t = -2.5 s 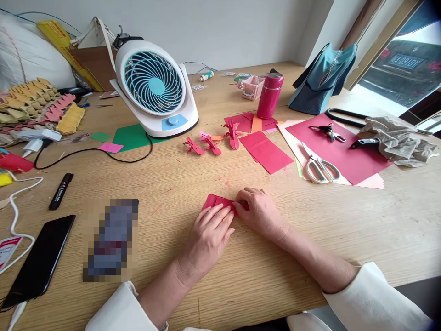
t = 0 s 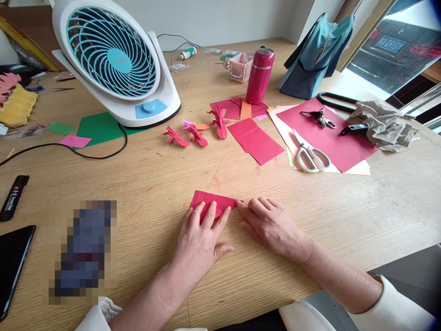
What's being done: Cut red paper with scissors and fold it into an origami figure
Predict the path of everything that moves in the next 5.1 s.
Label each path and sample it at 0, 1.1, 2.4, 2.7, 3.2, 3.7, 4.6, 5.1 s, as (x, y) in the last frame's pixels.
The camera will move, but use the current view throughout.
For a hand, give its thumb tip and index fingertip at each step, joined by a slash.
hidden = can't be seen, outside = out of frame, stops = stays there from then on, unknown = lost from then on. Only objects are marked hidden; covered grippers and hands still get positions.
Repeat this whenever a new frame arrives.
folded red paper: (212, 203) (213, 203) (209, 206) (209, 208) (211, 206) (217, 204) (210, 166) (206, 178)
left hand: (230, 243)/(229, 209) (230, 244)/(230, 208) (227, 249)/(221, 211) (218, 260)/(208, 221) (201, 225)/(193, 209) (208, 220)/(199, 208) (197, 185)/(195, 181) (211, 192)/(208, 199)
right hand: (242, 222)/(236, 205) (245, 219)/(238, 207) (242, 225)/(229, 208) (243, 224)/(234, 205) (243, 222)/(238, 202) (244, 215)/(238, 200) (218, 179)/(224, 183) (208, 203)/(217, 201)

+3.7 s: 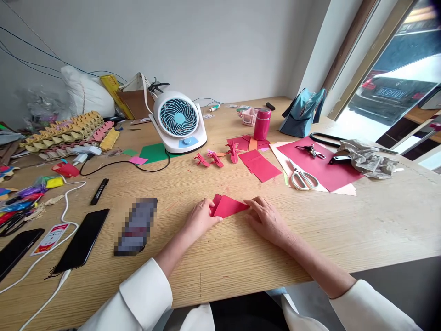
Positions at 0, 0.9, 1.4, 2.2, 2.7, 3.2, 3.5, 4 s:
folded red paper: (227, 206) (224, 176) (222, 184) (225, 185) (216, 180) (214, 179) (214, 179) (211, 174)
left hand: (220, 219)/(214, 209) (215, 187)/(213, 187) (224, 194)/(221, 201) (212, 186)/(205, 194) (202, 181)/(198, 186) (218, 189)/(214, 195) (217, 189)/(212, 196) (196, 171)/(192, 177)
right hand: (247, 214)/(243, 203) (229, 184)/(233, 189) (221, 199)/(228, 202) (223, 198)/(230, 202) (224, 197)/(231, 200) (223, 196)/(231, 202) stops

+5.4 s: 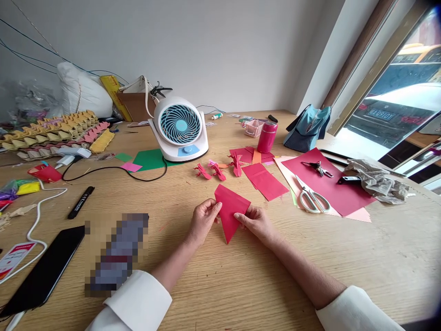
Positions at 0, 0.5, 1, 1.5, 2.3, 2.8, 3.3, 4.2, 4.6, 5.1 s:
folded red paper: (230, 210) (230, 209) (224, 211) (224, 216) (230, 207) (221, 198) (214, 188) (211, 187) (213, 188) (214, 189)
white-handled scissors: (309, 196) (309, 196) (309, 196) (309, 196) (309, 196) (305, 188) (308, 187) (245, 225) stops
left hand: (223, 204)/(219, 212) (223, 204)/(217, 215) (217, 201)/(215, 211) (220, 203)/(220, 202) (229, 212)/(232, 208) (219, 203)/(223, 201) (213, 197)/(217, 192) (208, 198)/(212, 180) (210, 200)/(214, 181) (210, 200)/(215, 181)
right hand: (234, 214)/(237, 219) (235, 212)/(241, 221) (231, 220)/(237, 226) (230, 221)/(235, 228) (238, 209)/(241, 218) (297, 189)/(301, 187) (303, 189)/(309, 194) (238, 231)/(246, 239) stops

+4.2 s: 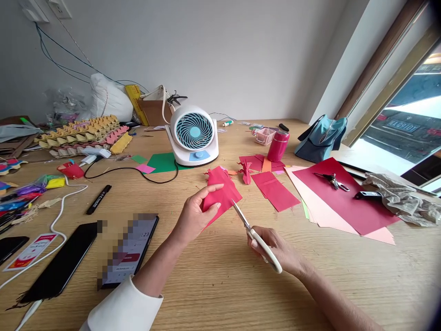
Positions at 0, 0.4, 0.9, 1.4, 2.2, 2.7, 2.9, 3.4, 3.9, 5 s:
right hand: (247, 241)/(255, 250) (248, 240)/(256, 250) (247, 240)/(256, 251) (247, 241)/(255, 252) (247, 242)/(254, 253) (247, 242)/(255, 253) (248, 241)/(255, 253) (247, 242)/(254, 253) (247, 241)/(253, 253) (253, 242)/(248, 256)

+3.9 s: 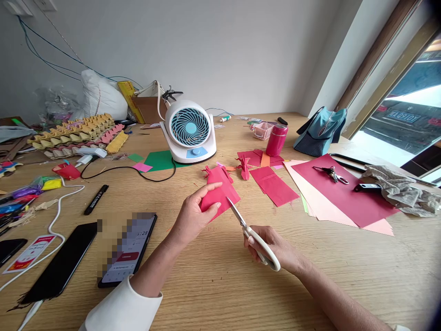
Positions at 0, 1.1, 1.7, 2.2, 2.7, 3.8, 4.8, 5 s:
folded red paper: (220, 193) (218, 191) (222, 192) (222, 193) (221, 193) (224, 196) (220, 203) (220, 204)
left hand: (218, 203)/(222, 185) (216, 202)/(218, 180) (218, 206)/(221, 184) (218, 207)/(221, 184) (218, 206)/(220, 183) (225, 211)/(226, 186) (216, 196)/(212, 205) (217, 196)/(209, 208)

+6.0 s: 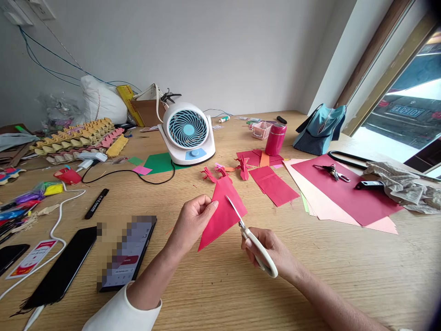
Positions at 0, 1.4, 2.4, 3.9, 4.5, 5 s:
folded red paper: (223, 212) (226, 225) (227, 229) (228, 233) (228, 233) (230, 226)
white-handled scissors: (249, 235) (251, 235) (252, 236) (253, 234) (253, 233) (287, 192)
left hand: (220, 202)/(209, 215) (227, 208)/(215, 221) (230, 211)/(217, 223) (232, 214)/(220, 227) (232, 214)/(222, 226) (230, 210)/(219, 222)
right hand: (241, 240)/(248, 252) (242, 238)/(251, 251) (241, 239)/(251, 251) (241, 240)/(256, 250) (242, 238)/(255, 249) (284, 201)/(291, 206)

